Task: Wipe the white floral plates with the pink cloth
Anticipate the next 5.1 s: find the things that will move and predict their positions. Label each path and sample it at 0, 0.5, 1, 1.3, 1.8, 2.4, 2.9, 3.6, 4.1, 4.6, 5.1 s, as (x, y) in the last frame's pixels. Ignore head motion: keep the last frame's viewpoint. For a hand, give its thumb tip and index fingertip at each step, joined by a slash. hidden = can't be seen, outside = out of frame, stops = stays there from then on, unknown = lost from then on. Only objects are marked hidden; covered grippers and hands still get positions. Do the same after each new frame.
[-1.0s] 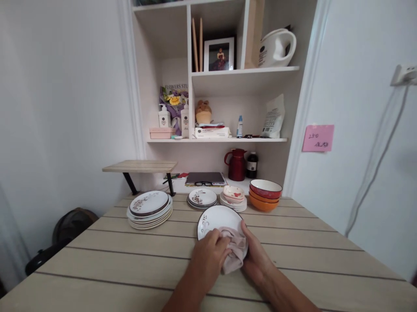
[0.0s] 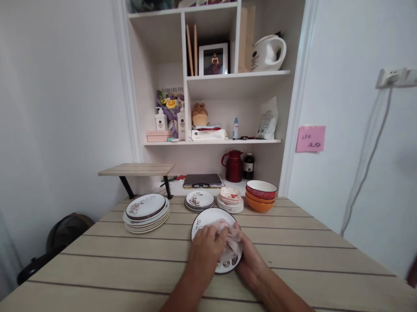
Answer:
pink cloth: (227, 239) (229, 249) (215, 229) (222, 245) (213, 232) (218, 233) (220, 238) (212, 235) (212, 233) (227, 245) (223, 245)
left hand: (219, 238)/(224, 227) (221, 252)/(223, 244) (210, 231)/(213, 221) (216, 246)/(217, 242) (207, 236)/(211, 223) (208, 237)/(214, 220) (210, 243)/(215, 231) (205, 236)/(208, 225) (203, 237)/(208, 226) (219, 244)/(226, 231) (214, 248)/(217, 236)

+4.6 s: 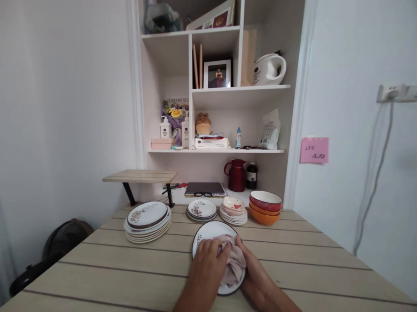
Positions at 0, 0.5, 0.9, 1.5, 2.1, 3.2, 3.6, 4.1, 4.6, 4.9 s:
white floral plate with dark rim: (219, 257) (223, 252) (219, 255) (221, 253) (219, 260) (219, 259) (220, 258) (220, 258) (225, 250) (218, 263)
pink cloth: (231, 260) (227, 260) (230, 262) (233, 269) (215, 244) (215, 245) (219, 245) (230, 261) (222, 252) (231, 263)
left hand: (222, 258)/(229, 244) (217, 263)/(221, 250) (221, 263)/(227, 245) (223, 272)/(227, 261) (206, 247)/(209, 233) (204, 250)/(210, 234) (207, 249)/(216, 235) (223, 261)/(231, 248) (212, 254)/(217, 246) (223, 259)/(230, 247)

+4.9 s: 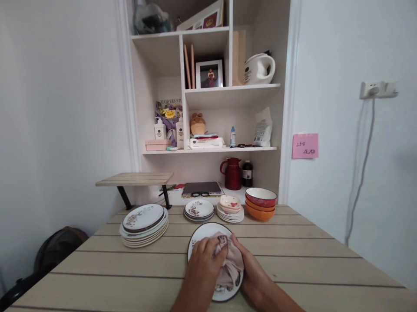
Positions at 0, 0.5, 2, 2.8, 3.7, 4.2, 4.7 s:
white floral plate with dark rim: (216, 262) (220, 251) (221, 252) (220, 253) (220, 254) (216, 262) (216, 259)
pink cloth: (228, 261) (230, 260) (225, 255) (220, 252) (226, 255) (213, 246) (225, 257)
left hand: (220, 258)/(226, 245) (218, 259)/(225, 252) (212, 256)/(219, 248) (205, 253)/(215, 245) (210, 257)/(221, 246) (199, 251)/(208, 237) (210, 264)/(224, 245)

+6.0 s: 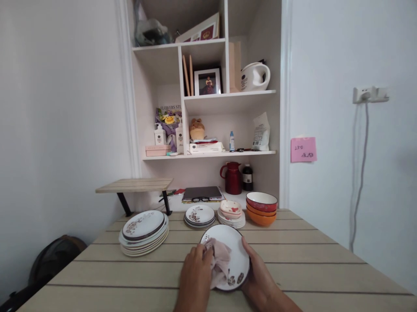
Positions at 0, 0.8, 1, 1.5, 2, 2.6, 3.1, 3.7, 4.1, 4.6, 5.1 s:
white floral plate with dark rim: (224, 257) (225, 256) (222, 260) (223, 263) (217, 271) (222, 260) (222, 263) (218, 272) (219, 266) (224, 262) (222, 266)
pink cloth: (219, 261) (220, 261) (232, 278) (213, 253) (231, 269) (230, 268) (208, 261) (207, 251) (236, 270) (220, 258) (214, 256)
left hand: (204, 269)/(213, 250) (207, 269)/(214, 242) (216, 278)/(229, 262) (202, 259)/(208, 250) (218, 268)/(227, 248) (215, 276)/(223, 262) (198, 264)/(202, 252) (198, 259)/(205, 244) (236, 284)/(233, 263) (218, 265)/(220, 264) (210, 260)/(213, 256)
right hand: (239, 238)/(223, 242) (239, 239)/(223, 243) (237, 239)/(221, 246) (237, 240)/(221, 243) (233, 241)/(216, 247) (238, 240)/(222, 246) (233, 246)/(223, 250) (230, 247)/(218, 254) (232, 246)/(221, 252) (236, 243)/(223, 249) (233, 245)/(221, 249)

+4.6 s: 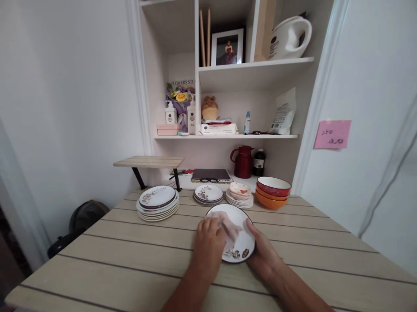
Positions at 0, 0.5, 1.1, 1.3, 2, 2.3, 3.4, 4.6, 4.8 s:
white floral plate with dark rim: (229, 233) (227, 236) (225, 241) (228, 235) (227, 237) (229, 236) (226, 237) (231, 231) (231, 228)
pink cloth: (226, 230) (221, 227) (226, 229) (221, 228) (221, 227) (239, 237) (227, 226) (226, 224) (226, 222)
left hand: (224, 235)/(226, 234) (216, 230)/(220, 228) (222, 233)/(225, 226) (217, 232)/(220, 229) (217, 231)/(220, 225) (232, 245)/(235, 239) (220, 230)/(225, 215) (203, 215)/(206, 208) (187, 208)/(185, 201)

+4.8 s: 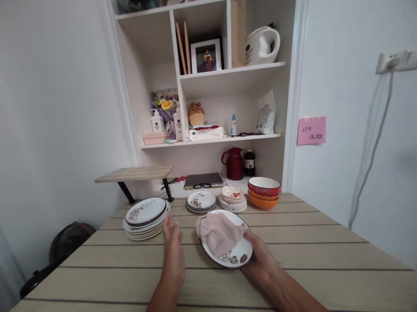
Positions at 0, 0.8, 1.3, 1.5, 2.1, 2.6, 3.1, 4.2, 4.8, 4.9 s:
white floral plate with dark rim: (225, 238) (223, 245) (221, 248) (221, 250) (214, 240) (224, 251) (226, 252) (221, 247) stops
pink cloth: (220, 232) (217, 240) (213, 232) (220, 243) (220, 241) (217, 226) (209, 236) (215, 258) (218, 236) (217, 246)
left hand: (176, 222)/(175, 214) (212, 244)/(212, 228) (212, 243)/(210, 227) (210, 242)/(211, 229) (203, 236)/(203, 224) (204, 234)/(215, 226) (202, 232)/(221, 229) (199, 233)/(214, 227) (198, 232)/(216, 226) (197, 232)/(217, 228)
right hand: (237, 227)/(228, 225) (236, 224)/(244, 201) (223, 240)/(210, 229) (230, 249)/(216, 238) (229, 246)/(213, 233) (226, 234)/(210, 221) (220, 243)/(202, 229) (226, 266)/(208, 252) (229, 242)/(213, 227) (226, 253)/(209, 239)

